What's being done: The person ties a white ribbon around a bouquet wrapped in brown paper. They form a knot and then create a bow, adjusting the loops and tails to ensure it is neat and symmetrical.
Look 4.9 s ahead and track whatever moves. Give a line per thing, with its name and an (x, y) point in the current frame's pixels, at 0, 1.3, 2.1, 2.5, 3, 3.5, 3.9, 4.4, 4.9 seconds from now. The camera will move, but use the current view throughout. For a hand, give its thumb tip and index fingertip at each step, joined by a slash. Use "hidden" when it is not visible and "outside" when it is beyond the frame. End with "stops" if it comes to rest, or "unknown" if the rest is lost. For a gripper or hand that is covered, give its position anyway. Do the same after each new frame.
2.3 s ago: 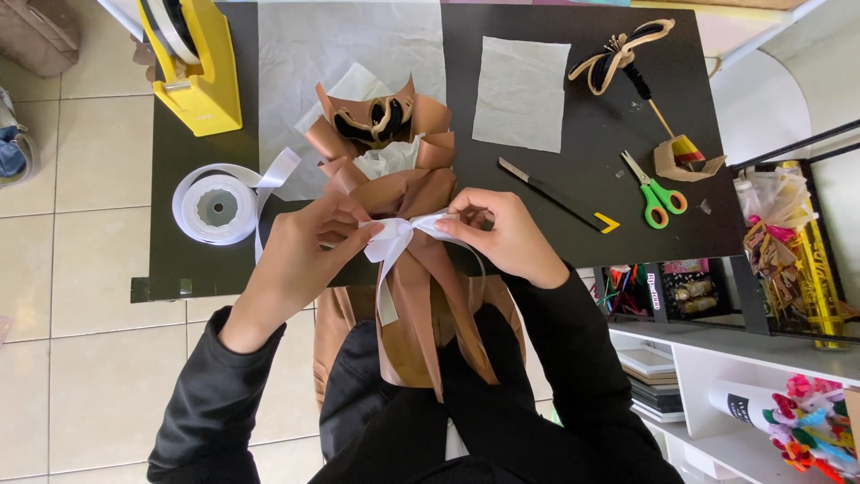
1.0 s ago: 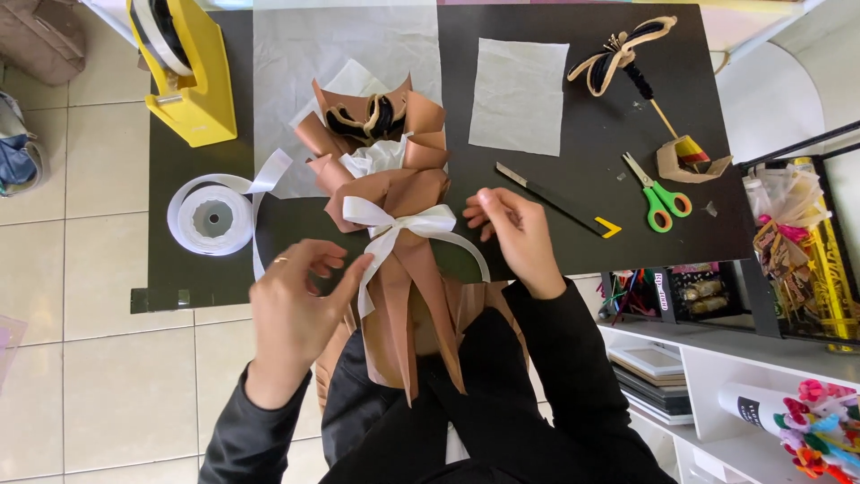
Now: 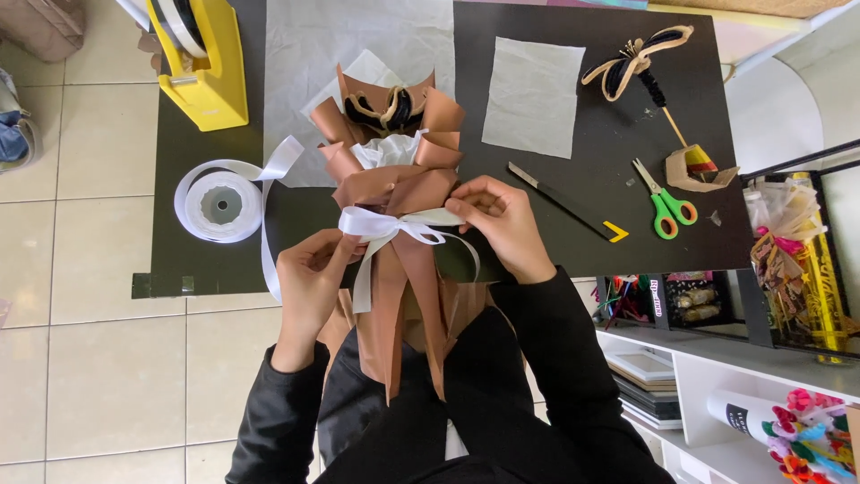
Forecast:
white ribbon bow: (396, 225) (402, 223) (407, 221) (405, 217) (401, 216) (405, 213) (413, 211) (424, 207) (422, 201)
bouquet wrapped in brown paper: (396, 190) (402, 189) (405, 187) (404, 184) (402, 183) (406, 181) (410, 177) stops
left hand: (354, 235)/(362, 238) (354, 245)/(330, 207) (375, 226)/(377, 210) (362, 211)/(363, 207) (378, 251)/(365, 243) (350, 210)/(337, 221) (366, 232)/(343, 217) (411, 212)/(414, 217) (419, 202)/(410, 205)
right hand: (446, 206)/(452, 196) (477, 198)/(479, 196) (430, 212)/(427, 203) (437, 214)/(434, 204) (432, 214)/(429, 202) (442, 216)/(442, 208) (451, 206)/(455, 191) (456, 222)/(454, 220) (474, 240)/(469, 246)

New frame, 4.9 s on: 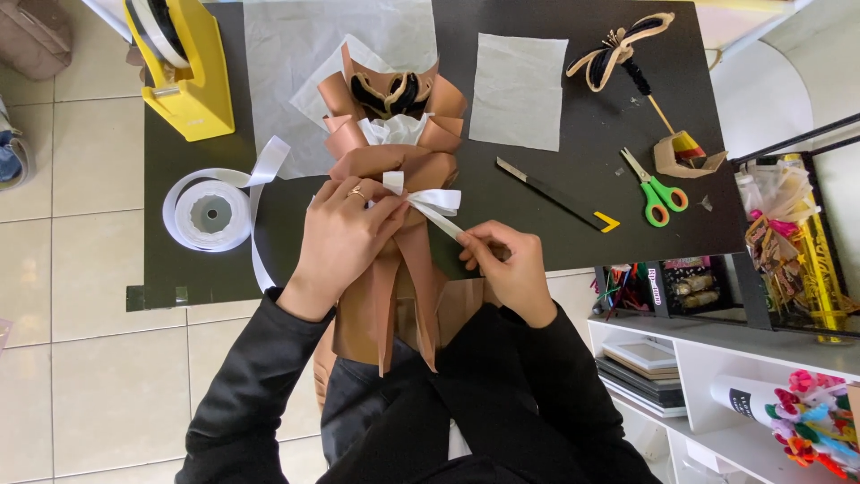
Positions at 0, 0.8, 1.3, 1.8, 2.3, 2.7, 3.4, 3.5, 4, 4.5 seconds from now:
white ribbon bow: (408, 199) (379, 201) (379, 198) (384, 198) (373, 196) (366, 190) (383, 200) (381, 201) (376, 201) (370, 191)
bouquet wrapped in brown paper: (395, 169) (383, 170) (380, 168) (385, 168) (381, 168) (377, 169) (373, 170) stops
left hand: (406, 201)/(397, 204) (313, 230)/(332, 215) (333, 226)/(335, 207) (355, 234)/(352, 228) (350, 233)/(350, 226) (358, 246)/(358, 243) (334, 247)/(335, 244) (317, 239)/(318, 234) (344, 228)/(344, 210) (348, 237)/(350, 241)
right hand: (463, 236)/(459, 243) (389, 202)/(395, 207) (386, 197)/(390, 197) (391, 192)/(393, 193) (375, 199)/(377, 198) (363, 179)/(371, 179) (402, 152)/(395, 139) (430, 171)/(434, 153) (387, 208)/(384, 213) (378, 190)/(382, 197)

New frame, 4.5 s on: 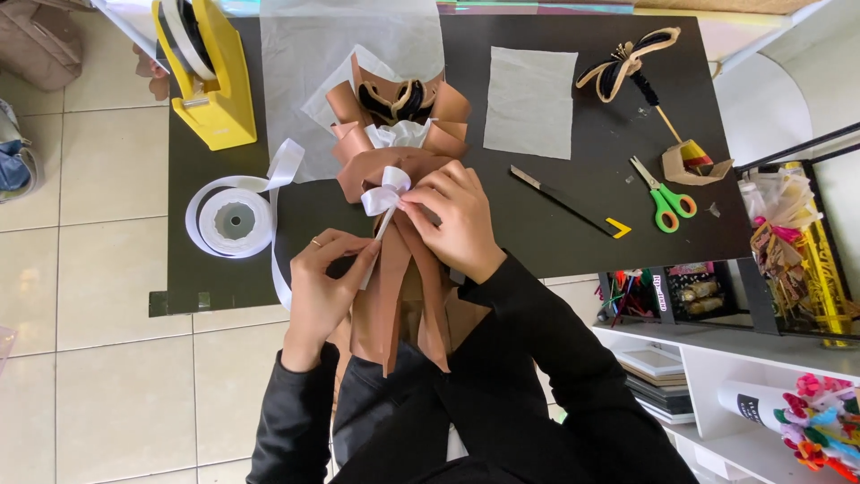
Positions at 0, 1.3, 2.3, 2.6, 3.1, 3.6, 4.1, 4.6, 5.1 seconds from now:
white ribbon bow: (395, 198) (443, 206) (419, 214) stops
bouquet wrapped in brown paper: (396, 175) (429, 179) (412, 182) stops
left hand: (373, 243)/(375, 247) (402, 238)/(384, 222) (401, 228)/(381, 234) (409, 224)/(398, 200) (394, 226)/(365, 214) (398, 235)/(394, 210) (416, 230)/(411, 207) (418, 213)/(408, 212) (397, 217)/(402, 230)
right hand: (402, 197)/(406, 204) (510, 186)/(505, 174) (451, 206)/(453, 191) (447, 209)/(456, 197) (454, 201)/(472, 190) (461, 203)/(476, 191) (454, 207)/(466, 202) (449, 215)/(466, 196) (451, 209)/(497, 201)

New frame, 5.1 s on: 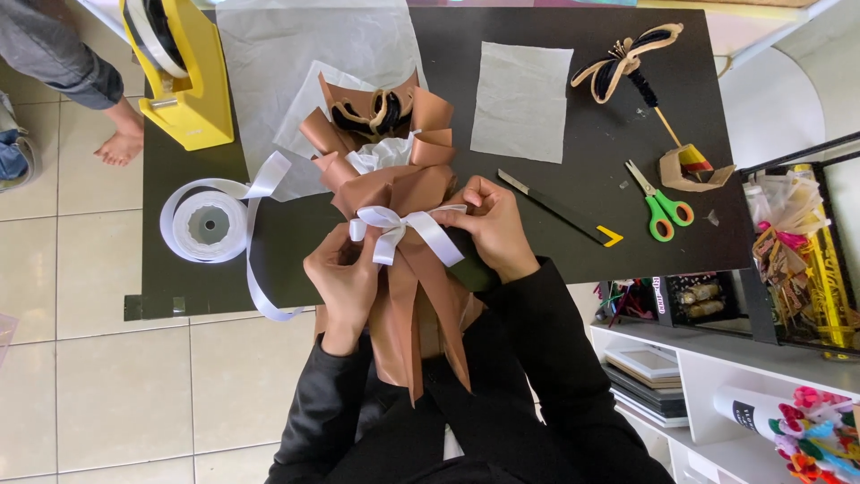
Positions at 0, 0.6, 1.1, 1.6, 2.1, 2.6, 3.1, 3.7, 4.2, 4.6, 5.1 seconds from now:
white ribbon bow: (402, 223) (403, 222) (406, 218) (413, 211) (408, 217) (395, 218) (392, 215) (406, 214) stops
left hand: (371, 224)/(377, 238) (348, 233)/(347, 229) (398, 228)/(401, 228) (401, 216)/(405, 225) (352, 240)/(356, 231) (378, 270)/(374, 274) (369, 278)/(366, 276) (368, 229)/(366, 229) (396, 209)/(392, 214) (369, 225)/(368, 217) (386, 226)/(366, 212)
right hand: (430, 216)/(477, 209) (473, 196)/(480, 194) (434, 222)/(429, 219) (443, 247)/(434, 250) (447, 234)/(451, 209) (399, 213)/(407, 223) (400, 214)/(404, 219) (436, 193)/(435, 173) (427, 189)/(422, 184) (426, 197)/(419, 186) (423, 198)/(416, 187)

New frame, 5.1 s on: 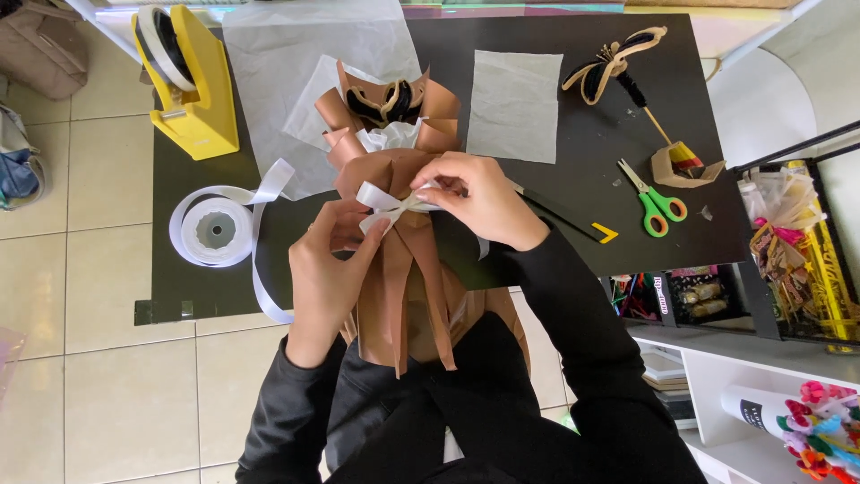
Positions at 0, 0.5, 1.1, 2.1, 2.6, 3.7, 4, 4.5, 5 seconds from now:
left hand: (385, 221)/(366, 209) (379, 225)/(381, 220) (404, 214)/(397, 209) (390, 225)/(383, 214) (370, 199)/(347, 208) (401, 200)/(376, 194) (395, 199)/(381, 190) (397, 195)/(387, 194) (397, 198)/(377, 200)
right hand: (421, 195)/(413, 184) (413, 201)/(414, 183) (417, 188)/(415, 186) (430, 192)/(431, 181) (428, 188)/(428, 179) (418, 191)/(416, 176) (415, 191)/(408, 184) stops

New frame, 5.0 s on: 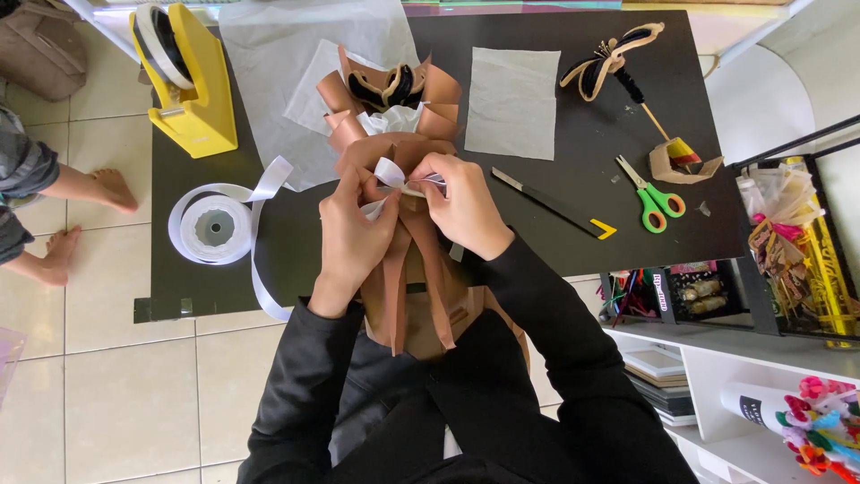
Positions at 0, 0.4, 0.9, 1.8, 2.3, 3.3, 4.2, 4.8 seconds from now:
white ribbon bow: (402, 190) (401, 188) (401, 189) (405, 212) (400, 214) (414, 209) (394, 214) (385, 203)
bouquet wrapped in brown paper: (395, 159) (393, 158) (395, 159) (396, 180) (392, 182) (400, 180) (395, 184) (388, 175)
left hand: (394, 196)/(375, 198) (397, 204)/(357, 183) (351, 234)/(356, 201) (357, 214)/(370, 218) (360, 220)/(371, 220) (403, 213)/(397, 215) (349, 228)/(347, 212) (363, 261)/(357, 269)
right hand: (413, 182)/(410, 180) (423, 173)/(419, 155) (445, 182)/(424, 157) (422, 202)/(430, 208) (429, 206)/(431, 209) (453, 238)/(452, 241) (402, 207)/(403, 214) (391, 201)/(398, 207)

